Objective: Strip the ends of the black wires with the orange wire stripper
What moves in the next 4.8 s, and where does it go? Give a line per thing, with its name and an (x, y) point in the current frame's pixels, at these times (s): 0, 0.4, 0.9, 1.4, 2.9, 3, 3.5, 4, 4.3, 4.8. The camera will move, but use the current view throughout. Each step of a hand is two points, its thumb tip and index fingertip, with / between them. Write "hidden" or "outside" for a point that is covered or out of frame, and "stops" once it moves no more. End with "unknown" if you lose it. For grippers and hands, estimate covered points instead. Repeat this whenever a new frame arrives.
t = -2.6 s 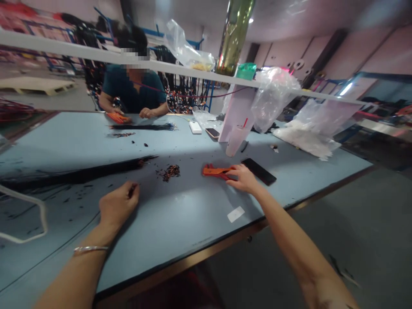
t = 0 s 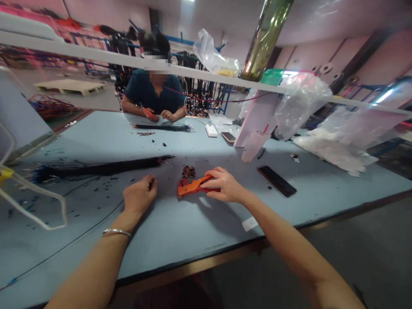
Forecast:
orange wire stripper: (198, 185) (226, 167) (197, 184) (229, 163) (235, 163) (233, 163) (194, 216) (201, 210) (214, 185) (249, 187)
single black wire: (90, 229) (101, 227) (114, 220) (107, 214) (107, 209) (113, 208) (89, 212) (93, 210) (92, 212) (99, 209)
left hand: (155, 181)/(154, 181) (164, 183)/(165, 184) (165, 185)/(170, 186) (160, 184)/(164, 182) (160, 183)/(155, 185) (168, 188)/(163, 192) (139, 177)/(141, 178) (145, 179)/(147, 182) stops
right hand: (207, 193)/(200, 188) (237, 182)/(228, 169) (204, 203)/(192, 190) (224, 185)/(222, 165) (227, 177)/(230, 166) (226, 177)/(228, 166) (211, 214)/(194, 205) (218, 203)/(200, 199) (229, 188)/(213, 179) (251, 196)/(253, 183)

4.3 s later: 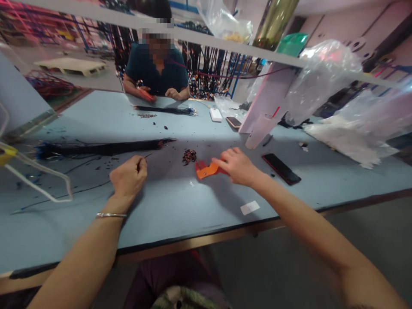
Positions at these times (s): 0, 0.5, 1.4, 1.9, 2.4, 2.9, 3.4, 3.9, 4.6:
orange wire stripper: (213, 169) (250, 173) (248, 173) (248, 173) (248, 173) (248, 173) (245, 170) (254, 157) (214, 157)
single black wire: (90, 188) (96, 186) (95, 186) (99, 187) (95, 188) (93, 190) (103, 186) (113, 183) (116, 183)
left hand: (143, 160)/(144, 163) (144, 161)/(145, 164) (147, 161)/(149, 158) (148, 162)/(147, 160) (148, 161)/(147, 161) (150, 162)/(154, 161) (161, 168)/(163, 168) (166, 170)/(169, 170) (165, 171)/(168, 171)
right hand: (228, 173)/(212, 163) (250, 182)/(253, 169) (243, 189)/(239, 184) unknown

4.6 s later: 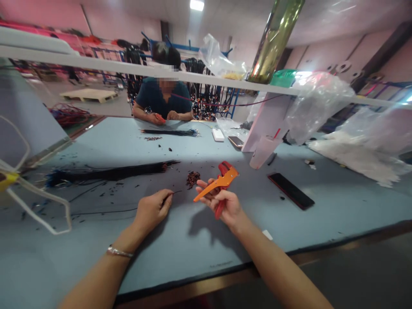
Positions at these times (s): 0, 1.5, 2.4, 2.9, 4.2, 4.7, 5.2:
orange wire stripper: (220, 183) (207, 205) (200, 209) (202, 207) (199, 215) stops
single black wire: (121, 211) (127, 217) (130, 221) stops
left hand: (170, 196)/(173, 195) (172, 195)/(175, 196) (177, 195)/(178, 200) (175, 194)/(175, 198) (180, 199)/(180, 206) stops
right hand: (216, 199)/(210, 181) (204, 212)/(203, 204) (204, 211)/(202, 202) (202, 225)/(191, 225) (193, 231)/(192, 237) (192, 230)/(192, 235) (190, 234)/(194, 238)

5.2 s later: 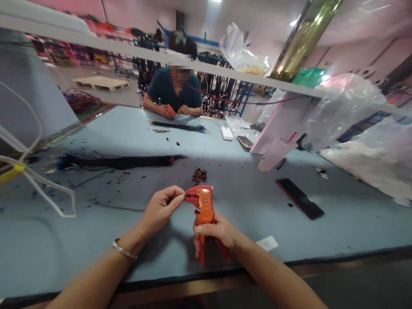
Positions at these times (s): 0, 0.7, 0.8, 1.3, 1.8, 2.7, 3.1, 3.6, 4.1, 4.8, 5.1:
orange wire stripper: (206, 215) (205, 215) (205, 215) (205, 215) (204, 214) (217, 198) (211, 200) (194, 209) (194, 209) (197, 207) (197, 206)
single black wire: (137, 210) (137, 209) (138, 209) (140, 210) (139, 210) (137, 207) (137, 207) (144, 209) (145, 210) stops
left hand: (185, 195)/(184, 202) (185, 195)/(183, 203) (185, 195)/(184, 202) (186, 194)/(185, 201) (185, 193)/(185, 200) (180, 187)/(180, 193) (182, 189)/(182, 194) (190, 198)/(188, 198) (193, 201)/(191, 200) (191, 198)/(190, 198) (194, 201)/(194, 201)
right hand: (196, 231)/(199, 236) (194, 234)/(199, 239) (194, 233)/(199, 238) (193, 231)/(197, 237) (192, 228)/(199, 236) (213, 210)/(204, 204) (211, 227)/(200, 205) (204, 217)/(199, 203) stops

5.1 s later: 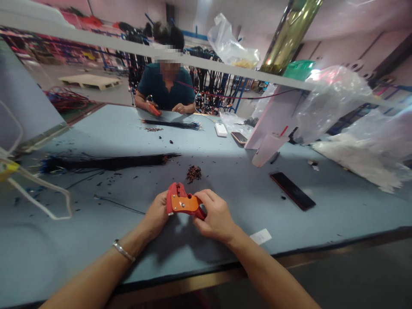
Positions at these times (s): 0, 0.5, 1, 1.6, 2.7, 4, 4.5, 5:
orange wire stripper: (191, 204) (195, 194) (192, 196) (189, 199) (186, 196) (204, 184) (213, 180) (222, 176)
single black wire: (138, 212) (133, 210) (130, 213) (134, 214) (135, 212) (129, 209) (128, 208) (125, 208)
left hand: (187, 199)/(187, 199) (181, 194)/(180, 201) (180, 197)/(177, 205) (184, 196)/(183, 200) (186, 194)/(185, 197) (179, 189)/(179, 194) (178, 188)/(178, 191) (173, 188)/(175, 191)
right hand: (198, 215)/(192, 200) (199, 214)/(190, 202) (194, 220)/(187, 207) (194, 217)/(185, 200) (195, 211)/(192, 201) (200, 196)/(200, 193) (213, 192)/(204, 187) (220, 187)/(213, 180)

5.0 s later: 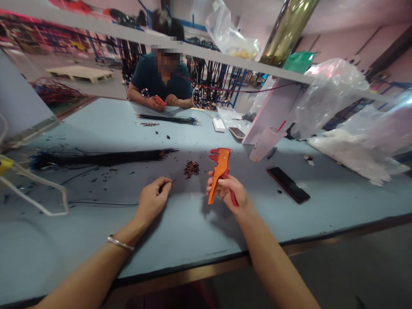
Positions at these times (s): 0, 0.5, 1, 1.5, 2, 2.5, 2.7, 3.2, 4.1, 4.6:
orange wire stripper: (220, 171) (222, 175) (210, 183) (215, 173) (197, 190) (198, 191) (197, 191) (196, 194) stops
single black wire: (122, 204) (119, 200) (119, 197) (119, 200) (121, 199) (125, 196) (128, 195) stops
right hand: (218, 182)/(211, 175) (231, 187)/(224, 174) (222, 192)/(219, 185) (220, 186)/(217, 176) (201, 204)/(190, 198) (204, 206)/(189, 200) (204, 207)/(189, 201) (202, 209)/(189, 204) (198, 208)/(191, 208) (196, 210)/(192, 210)

